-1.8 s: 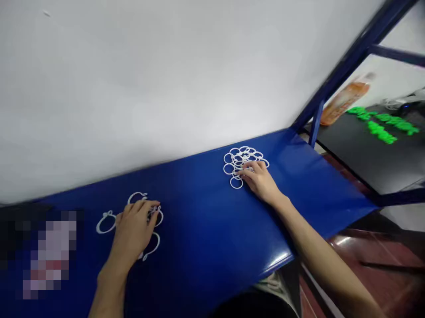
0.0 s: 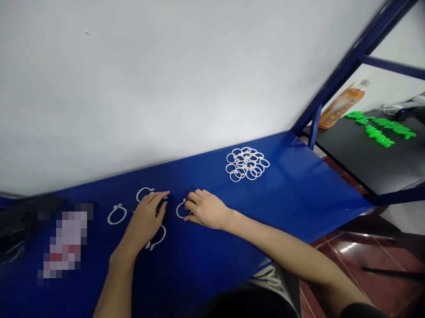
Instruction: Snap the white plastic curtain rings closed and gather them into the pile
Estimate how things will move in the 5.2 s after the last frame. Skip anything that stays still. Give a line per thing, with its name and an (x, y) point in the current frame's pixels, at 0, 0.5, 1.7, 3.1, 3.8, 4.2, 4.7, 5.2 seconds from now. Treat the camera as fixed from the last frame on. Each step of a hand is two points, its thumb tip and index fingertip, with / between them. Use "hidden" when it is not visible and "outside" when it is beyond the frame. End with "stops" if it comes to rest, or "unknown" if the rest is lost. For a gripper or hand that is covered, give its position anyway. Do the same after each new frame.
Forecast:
white plastic curtain ring: (183, 210) (195, 206) (196, 208) (258, 164) hidden hidden hidden hidden
white plastic curtain ring: hidden (158, 204) (158, 204) (170, 202) (208, 218) (211, 224) (209, 211) (217, 207)
left hand: (164, 201)/(170, 192) (193, 203)/(192, 199) (197, 209)/(191, 198) (170, 196)/(167, 195) (205, 212)/(200, 209) (210, 219)/(205, 211) (210, 217)/(205, 205) (206, 212)/(206, 204)
right hand: (183, 220)/(188, 208) (199, 204)/(199, 200) (202, 206)/(194, 204) (255, 167)/(251, 165) (212, 215)/(207, 216) (216, 220)/(206, 222) (216, 215)/(213, 210) (217, 207)/(217, 209)

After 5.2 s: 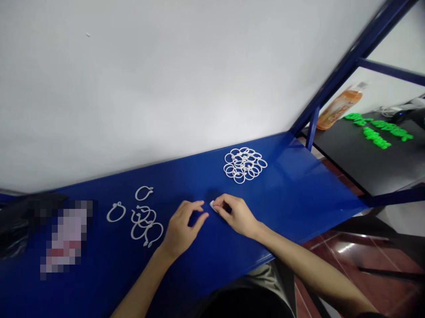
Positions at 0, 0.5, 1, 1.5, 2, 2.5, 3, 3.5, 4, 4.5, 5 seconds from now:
white plastic curtain ring: (214, 206) (243, 186) (249, 175) (248, 178) (248, 179) (248, 179) (248, 179) (248, 179) hidden hidden hidden
white plastic curtain ring: (143, 193) (149, 192) (172, 200) (179, 198) (204, 220) (208, 223) (261, 172) (259, 173) hidden hidden hidden
white plastic curtain ring: (154, 233) (154, 233) (154, 233) (154, 233) (154, 233) (154, 233) (154, 233) (159, 229) (203, 206) (213, 207) (215, 220)
left hand: (203, 211)/(203, 203) (159, 196)/(155, 188) (179, 198)/(175, 195) (183, 202)/(188, 197) (200, 210)/(201, 209) (201, 210)/(204, 211) (154, 232)/(156, 218) (157, 223)/(157, 219) (198, 199)/(197, 199) (203, 203)/(204, 197) (210, 207)/(209, 211)
right hand: (214, 206)/(214, 207) (244, 182)/(240, 179) (251, 171)/(248, 170) (253, 173)/(249, 171) (206, 214)/(202, 213) (210, 221)/(207, 221) (262, 170)/(260, 170) (258, 170)/(257, 170) (248, 180)/(243, 174) (217, 201)/(213, 199) (218, 215)/(209, 213)

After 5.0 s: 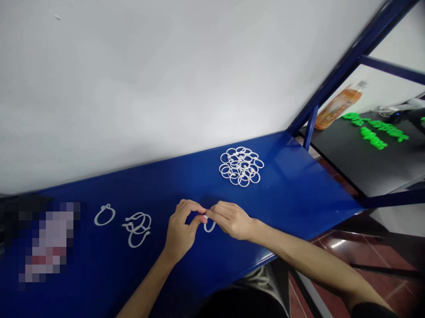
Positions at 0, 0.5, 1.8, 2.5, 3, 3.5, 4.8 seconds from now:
white plastic curtain ring: (209, 223) (265, 164) (262, 170) stops
white plastic curtain ring: (137, 238) (143, 232) (193, 208) (207, 202) (207, 205) (209, 204) (261, 161)
white plastic curtain ring: (143, 223) (146, 223) (200, 208) (198, 218) (198, 218) (198, 218) (198, 221)
white plastic curtain ring: (136, 221) hidden (184, 210) (190, 200) stops
left hand: (204, 210)/(204, 214) (157, 217)/(153, 211) (187, 194)/(186, 197) (202, 211)/(198, 193) (197, 210)/(199, 194) (193, 206)/(199, 198) (202, 215)/(200, 205)
right hand: (212, 219)/(204, 216) (267, 160)/(266, 161) (201, 211)/(194, 196) (206, 200)/(205, 195) (212, 204)/(205, 202) (213, 202)/(207, 199) (263, 155)/(261, 154)

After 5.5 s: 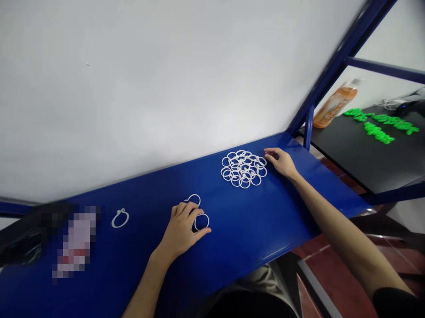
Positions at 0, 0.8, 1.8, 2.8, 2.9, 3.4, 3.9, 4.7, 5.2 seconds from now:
white plastic curtain ring: (202, 222) (204, 216) (245, 164) hidden hidden hidden hidden hidden hidden
white plastic curtain ring: (194, 201) (194, 201) (193, 200) (208, 211) (210, 215) (213, 221) (211, 216) (248, 159) hidden
white plastic curtain ring: (120, 219) (120, 219) (120, 219) (120, 219) (120, 219) (120, 219) (120, 219) (170, 198) (187, 201)
left hand: (208, 228)/(204, 213) (203, 213)/(205, 211) (196, 207)/(188, 194) (206, 216)/(206, 206) (204, 214)/(208, 210) (207, 217)/(208, 220) (204, 213)/(206, 213) (185, 205)/(186, 199) (192, 204)/(192, 196)
right hand: (266, 154)/(264, 150) (207, 211)/(207, 211) (247, 161)/(244, 161) (210, 209)/(205, 204) (211, 209)/(208, 208) (213, 214)/(211, 216) (212, 213)/(209, 214) (242, 155)/(241, 156) (204, 208)/(200, 206)

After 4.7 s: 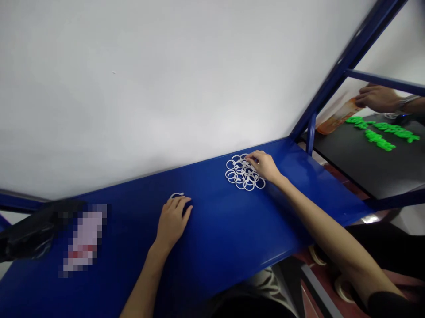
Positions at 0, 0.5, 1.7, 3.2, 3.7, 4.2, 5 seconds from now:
white plastic curtain ring: (177, 198) (194, 201) (210, 215) hidden hidden hidden hidden
left hand: (190, 206)/(191, 200) (197, 205)/(197, 198) (206, 213)/(203, 215) (203, 210)/(203, 204) stops
right hand: (247, 159)/(245, 160) (210, 209)/(205, 207) (212, 211)/(208, 211) (236, 172)/(243, 158) (232, 175)/(240, 160) (232, 179)/(239, 163) (241, 183)/(247, 167)

